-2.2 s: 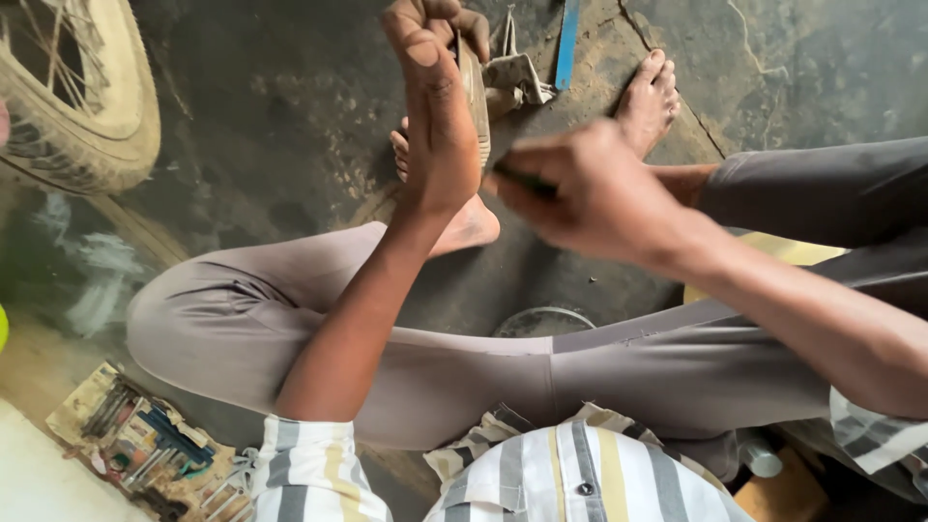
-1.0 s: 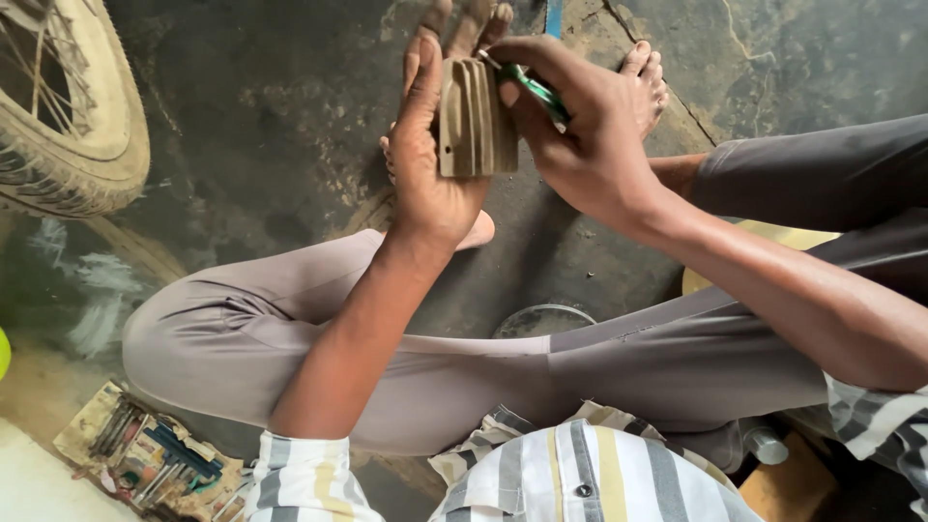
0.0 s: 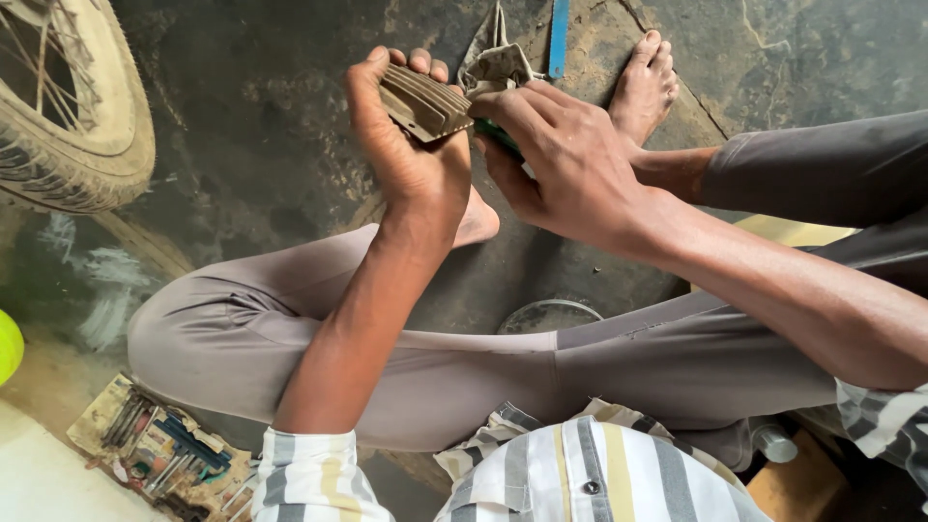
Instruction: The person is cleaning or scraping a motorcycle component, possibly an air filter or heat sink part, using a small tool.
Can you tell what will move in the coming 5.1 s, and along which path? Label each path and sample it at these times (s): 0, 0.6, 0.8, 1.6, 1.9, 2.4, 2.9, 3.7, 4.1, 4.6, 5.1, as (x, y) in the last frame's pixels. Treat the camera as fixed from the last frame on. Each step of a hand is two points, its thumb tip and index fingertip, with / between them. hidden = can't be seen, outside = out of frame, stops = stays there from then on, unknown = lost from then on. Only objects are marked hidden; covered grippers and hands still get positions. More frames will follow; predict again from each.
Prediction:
finned metal engine cover: (425, 103) (432, 101) (431, 101) (433, 107) (437, 106) (442, 112) (431, 107) (434, 92) (437, 91) stops
small green-handled screwdriver: (494, 135) (504, 141) (494, 143) (510, 142) (514, 140) (519, 138) (507, 167) (528, 143) (513, 151) (522, 153) (518, 158)
left hand: (373, 56)/(393, 64) (377, 50)/(397, 65) (380, 50)/(398, 67) (375, 55)/(398, 74) (383, 56)/(405, 70) (401, 55)/(424, 60) (377, 51)/(404, 56) (344, 42)/(400, 51) (349, 43)/(404, 49) (353, 37)/(413, 48) (345, 25)/(430, 36)
right hand: (485, 148)/(477, 110) (488, 152)/(483, 120) (484, 151)/(484, 124) (485, 146)/(496, 135) (486, 144)/(484, 130) (486, 143)/(485, 149) (475, 162)/(492, 152) (492, 140)/(495, 111) (489, 156)/(494, 127) (488, 158)/(482, 128) (492, 176)/(489, 144)

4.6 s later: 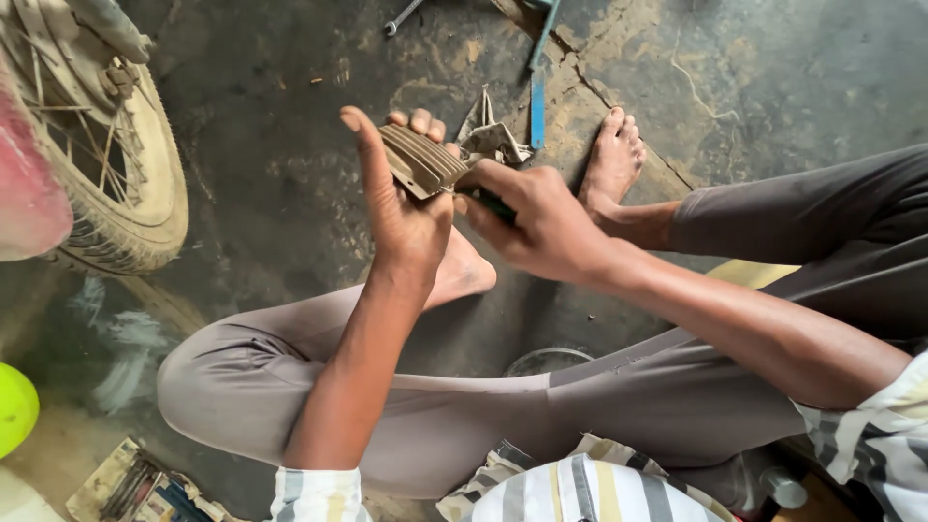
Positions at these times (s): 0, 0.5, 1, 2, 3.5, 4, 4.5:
finned metal engine cover: (420, 160) (422, 160) (419, 168) (441, 185) hidden hidden hidden
left hand: (347, 121)/(397, 125) (340, 114)/(410, 116) (360, 147)/(402, 113) (430, 144)/(467, 134) unknown
right hand: (464, 209)/(458, 185) (469, 224)/(464, 198) (468, 212)/(473, 211) (494, 228)/(493, 209) (518, 213)/(504, 196) (494, 227)/(485, 210) (502, 228)/(490, 214)

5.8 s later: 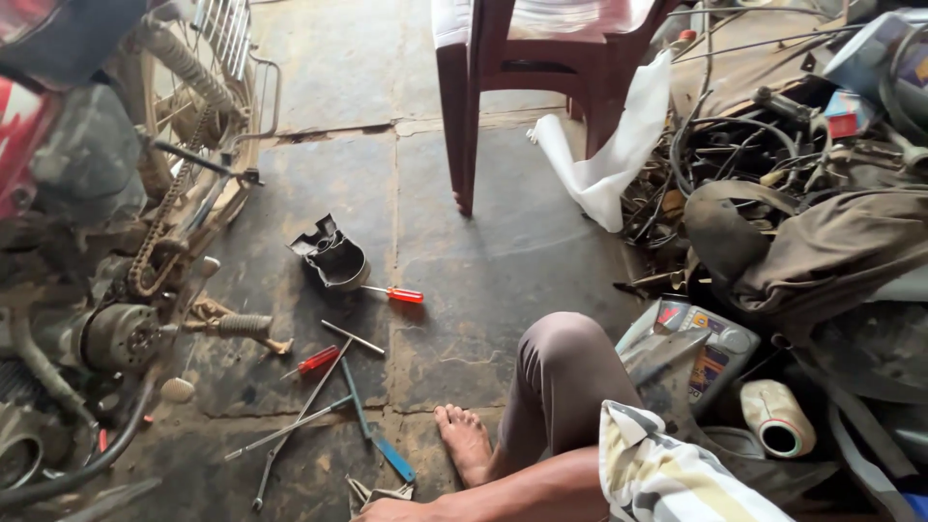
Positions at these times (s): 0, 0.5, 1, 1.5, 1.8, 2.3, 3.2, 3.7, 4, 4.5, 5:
small green-handled screwdriver: hidden hidden hidden outside outside (321, 511) outside outside hidden hidden hidden

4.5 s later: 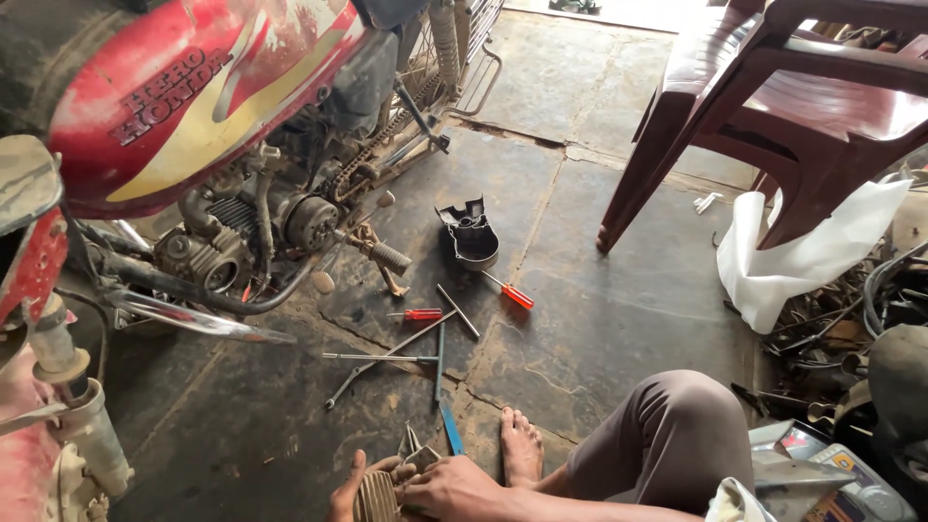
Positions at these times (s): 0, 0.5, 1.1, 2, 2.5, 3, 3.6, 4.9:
finned metal engine cover: (377, 499) (381, 499) (389, 503) (397, 504) (397, 504) (394, 501) (400, 497) hidden
left hand: (355, 448)/(397, 461) (357, 449)/(401, 460) (369, 455)/(409, 466) (386, 462)/(417, 474) stops
right hand: (412, 513)/(409, 502) (415, 518)/(410, 504) (424, 521)/(417, 505) (426, 507)/(420, 497) (426, 511)/(419, 498) (427, 507)/(428, 496) (426, 504)/(428, 497) (572, 252)/(566, 236)

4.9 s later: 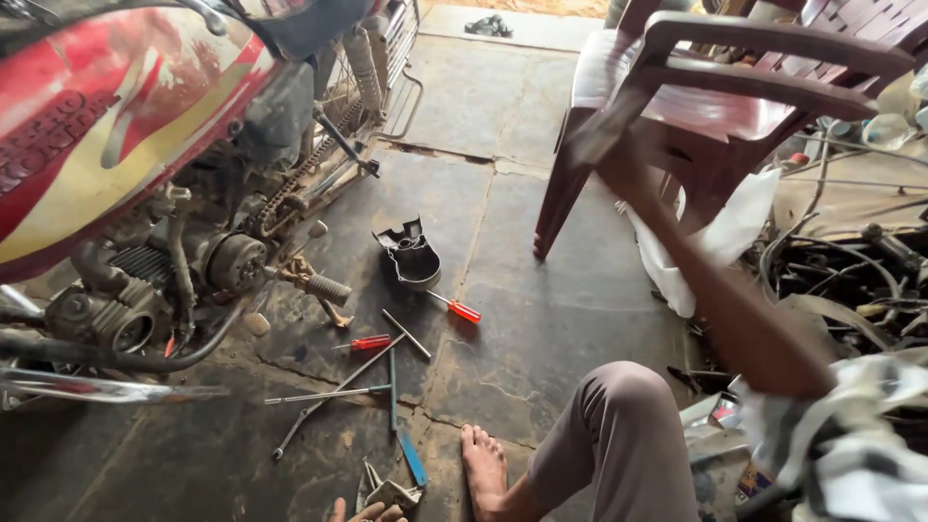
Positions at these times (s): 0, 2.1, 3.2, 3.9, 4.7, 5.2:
right hand: (510, 259)/(503, 244) (452, 443)/(460, 433) unknown

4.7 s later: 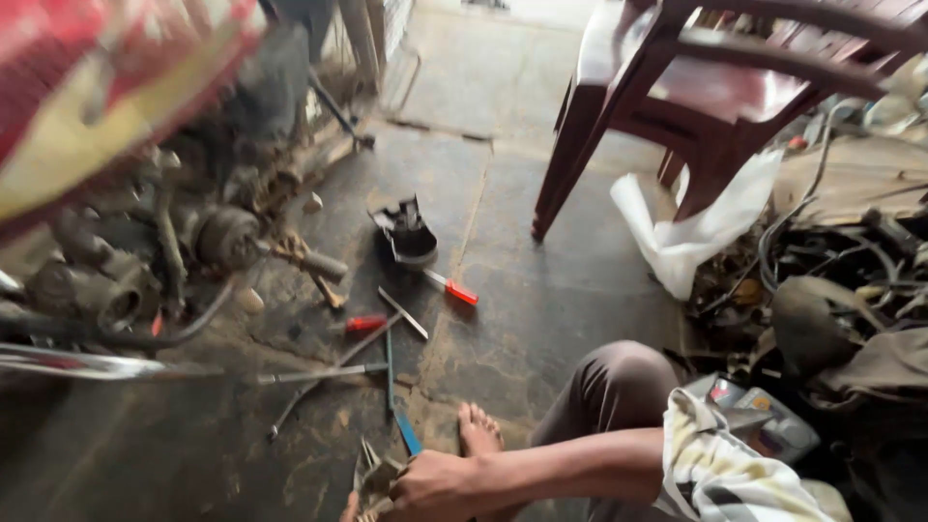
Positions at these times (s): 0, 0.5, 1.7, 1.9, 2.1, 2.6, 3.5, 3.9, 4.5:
finned metal engine cover: hidden (365, 518) (328, 500) (324, 500) (324, 498) (314, 497) (316, 492) (315, 492) (302, 494)
right hand: (424, 463)/(422, 449) (402, 519)/(392, 509) (388, 473)/(350, 463) (361, 462)/(341, 453) (362, 463)/(341, 454) (355, 461)/(335, 452) (354, 463)/(336, 456) stops

